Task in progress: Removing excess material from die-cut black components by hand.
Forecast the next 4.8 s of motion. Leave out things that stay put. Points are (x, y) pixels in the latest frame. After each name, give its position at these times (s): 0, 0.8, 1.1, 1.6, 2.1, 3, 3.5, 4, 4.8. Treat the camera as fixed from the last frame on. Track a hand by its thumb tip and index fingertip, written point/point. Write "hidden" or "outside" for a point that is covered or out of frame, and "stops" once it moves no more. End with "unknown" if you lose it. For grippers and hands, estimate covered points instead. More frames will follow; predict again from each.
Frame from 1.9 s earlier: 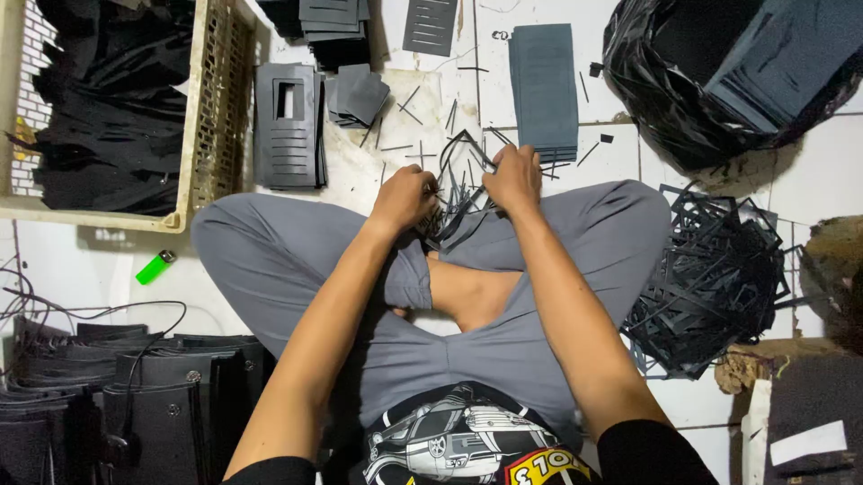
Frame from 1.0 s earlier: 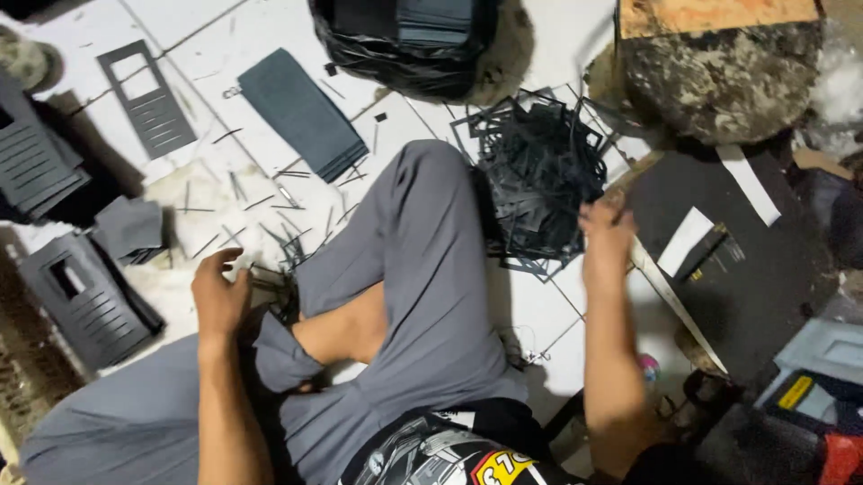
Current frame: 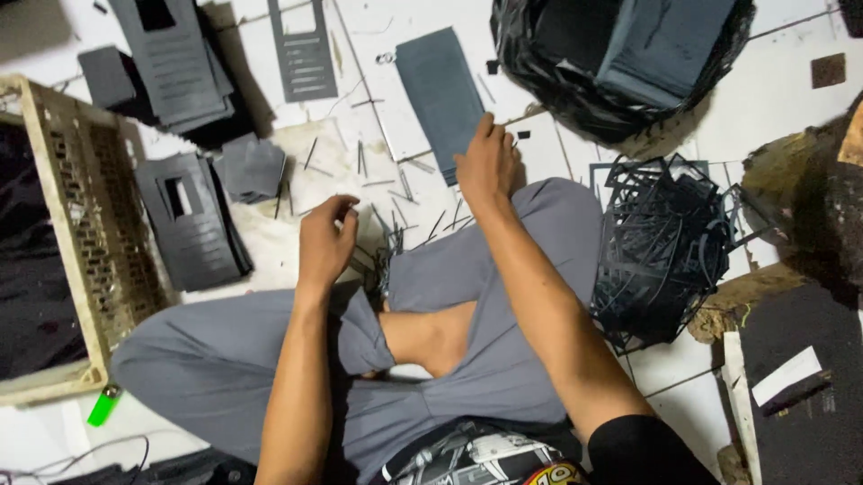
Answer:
black die-cut panel with window and slots: (442, 101) (441, 173) (374, 193) (373, 228) (402, 235) (394, 223) (384, 237) (377, 233) (379, 198)
small dark rectangular cutout: hidden hidden (374, 256) (332, 201) (296, 155) (237, 155) stops
left hand: (351, 214)/(358, 203) (377, 217)/(341, 172) (370, 215)/(371, 240) (351, 207)/(366, 210) (379, 205)/(376, 194) (358, 200)/(354, 175) (375, 217)/(372, 212) (342, 194)/(359, 199) (368, 204)/(368, 203)
right hand: (458, 158)/(490, 118) (449, 169)/(459, 129) (410, 180)/(419, 129) (419, 189)/(404, 186) (299, 141)/(302, 126) (411, 181)/(412, 170) (375, 196)/(377, 214) (364, 208)/(362, 206) (419, 149)/(388, 155)

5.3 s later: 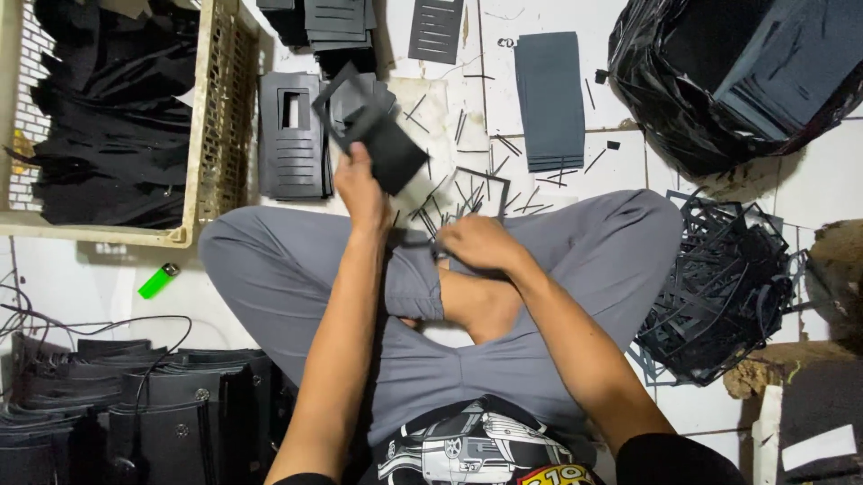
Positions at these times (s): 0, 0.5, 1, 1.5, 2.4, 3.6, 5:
black die-cut panel with window and slots: (374, 132) (448, 178) (456, 175) (448, 188) (447, 191) (447, 176) (444, 187)
thin black border trim: (475, 205) (482, 187) stops
left hand: (354, 141)/(365, 142) (423, 164)/(434, 163) (438, 166)/(444, 170) (450, 177)/(447, 176) (429, 168)/(437, 180) (448, 177)/(442, 179) (427, 163)/(432, 177)
right hand: (447, 241)/(443, 246) (501, 163)/(479, 165) (469, 169)/(475, 151) (459, 179)/(465, 151) (458, 180)/(479, 142) (452, 183)/(455, 181) (433, 191)/(439, 197)

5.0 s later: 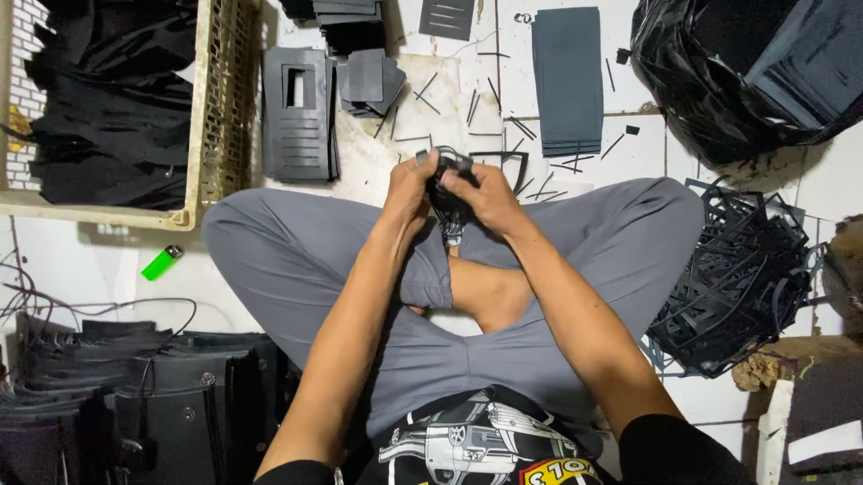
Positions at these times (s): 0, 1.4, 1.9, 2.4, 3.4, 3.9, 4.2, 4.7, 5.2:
black die-cut panel with window and slots: (452, 175) (452, 171) (457, 173) (454, 161) (451, 160) (448, 166) (445, 159) (456, 156) (459, 162)
left hand: (434, 149)/(440, 165) (435, 147)/(440, 158) (434, 152)/(441, 161) (450, 150)/(448, 153) (433, 144)/(439, 154) (440, 155)/(440, 151) (460, 172)/(460, 165) (448, 149)/(449, 148) (458, 153)/(452, 158)
right hand: (441, 179)/(447, 185) (459, 164)/(456, 155) (486, 143)/(488, 150) (465, 158)/(463, 154) (453, 162)/(462, 132) (463, 158)/(461, 161) (458, 163)/(458, 165) (474, 161)/(473, 156) (465, 164)/(466, 166)

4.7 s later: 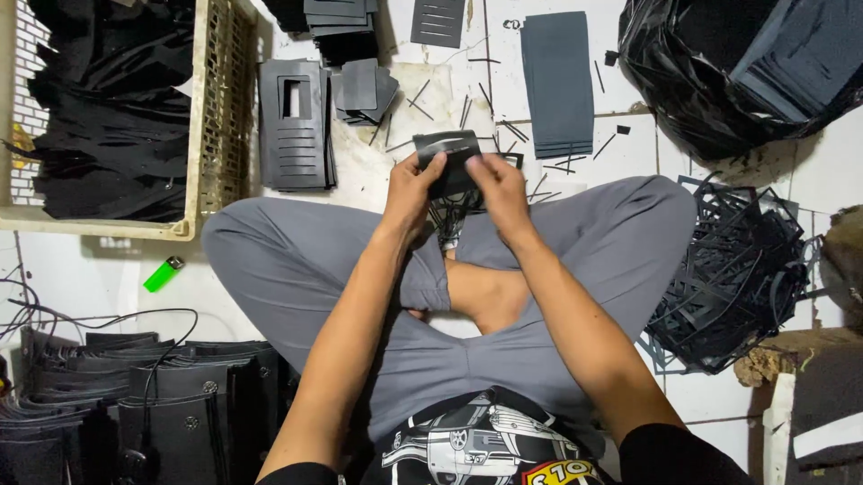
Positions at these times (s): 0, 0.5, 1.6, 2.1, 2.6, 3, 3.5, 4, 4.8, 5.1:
black die-cut panel with window and slots: (450, 160) (453, 166) (442, 160) (448, 158) (447, 150) (444, 152) (434, 146) (438, 160) (448, 168) (443, 160)
left hand: (442, 153)/(443, 152) (452, 157)/(447, 162) (428, 160)/(431, 155) (426, 159)/(428, 158) (446, 159)/(436, 153) (444, 159)/(442, 167) (433, 149)/(433, 161) (437, 166)/(433, 161) (449, 172)/(436, 160) (439, 164)/(428, 152)
right hand: (468, 165)/(468, 160) (460, 168)/(461, 170) (457, 167)/(462, 165) (493, 148)/(489, 148) (462, 166)/(465, 167) (448, 176)/(453, 180) (455, 165)/(471, 140) (458, 179)/(457, 177) (458, 187)/(459, 190) (456, 188)/(455, 183)

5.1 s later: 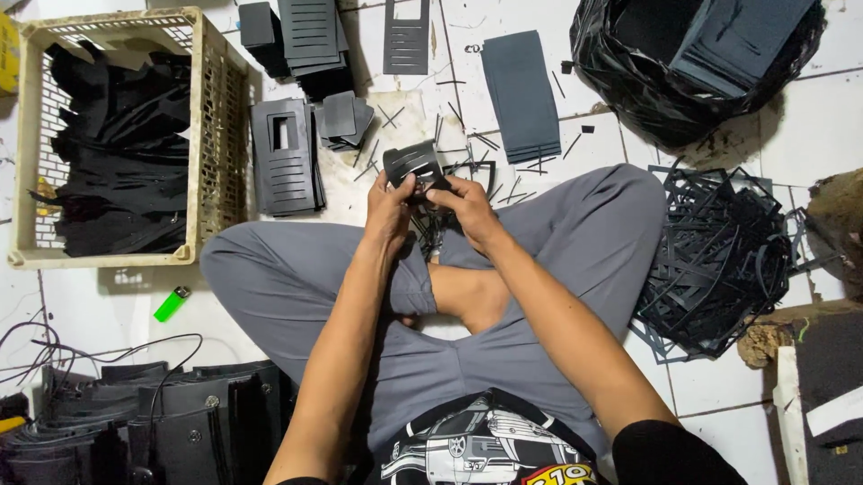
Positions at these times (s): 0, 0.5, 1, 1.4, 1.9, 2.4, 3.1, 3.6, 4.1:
black die-cut panel with window and slots: (414, 168) (414, 161) (418, 158) (419, 160) (432, 177) (433, 185) (293, 153) (276, 162) (276, 162)
left hand: (413, 173)/(403, 164) (408, 166)/(399, 157) (415, 166)/(406, 156) (420, 173)/(414, 163) (426, 188)/(417, 173) (406, 203)/(405, 187) (282, 190)/(268, 176) (374, 164)/(377, 150) (419, 173)/(425, 167)
right hand: (430, 194)/(429, 190) (432, 181)/(438, 169) (445, 152)/(446, 155) (426, 177)/(433, 176) (497, 150)/(490, 155) (445, 184)/(443, 164) (382, 171)/(380, 155) (532, 150)/(556, 128) (532, 150)/(555, 130)

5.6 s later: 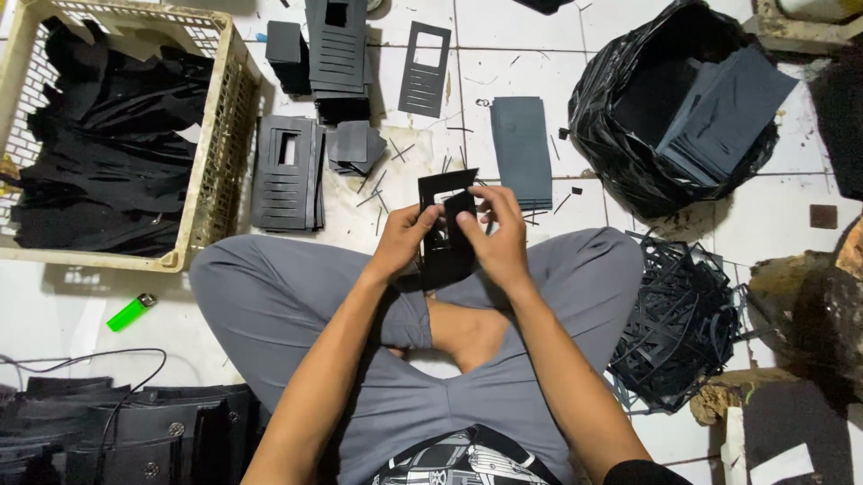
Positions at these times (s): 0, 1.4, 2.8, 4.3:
black die-cut panel with window and slots: (448, 236) (451, 240) (473, 210) (379, 171)
small dark rectangular cutout: (458, 210) (359, 132) stops
left hand: (439, 204)/(446, 226) (437, 191)/(445, 186) (453, 204)/(450, 205) (370, 177)/(377, 182)
right hand: (458, 215)/(469, 189) (479, 203)/(479, 195) (505, 175)/(504, 181) (456, 245)/(444, 246)

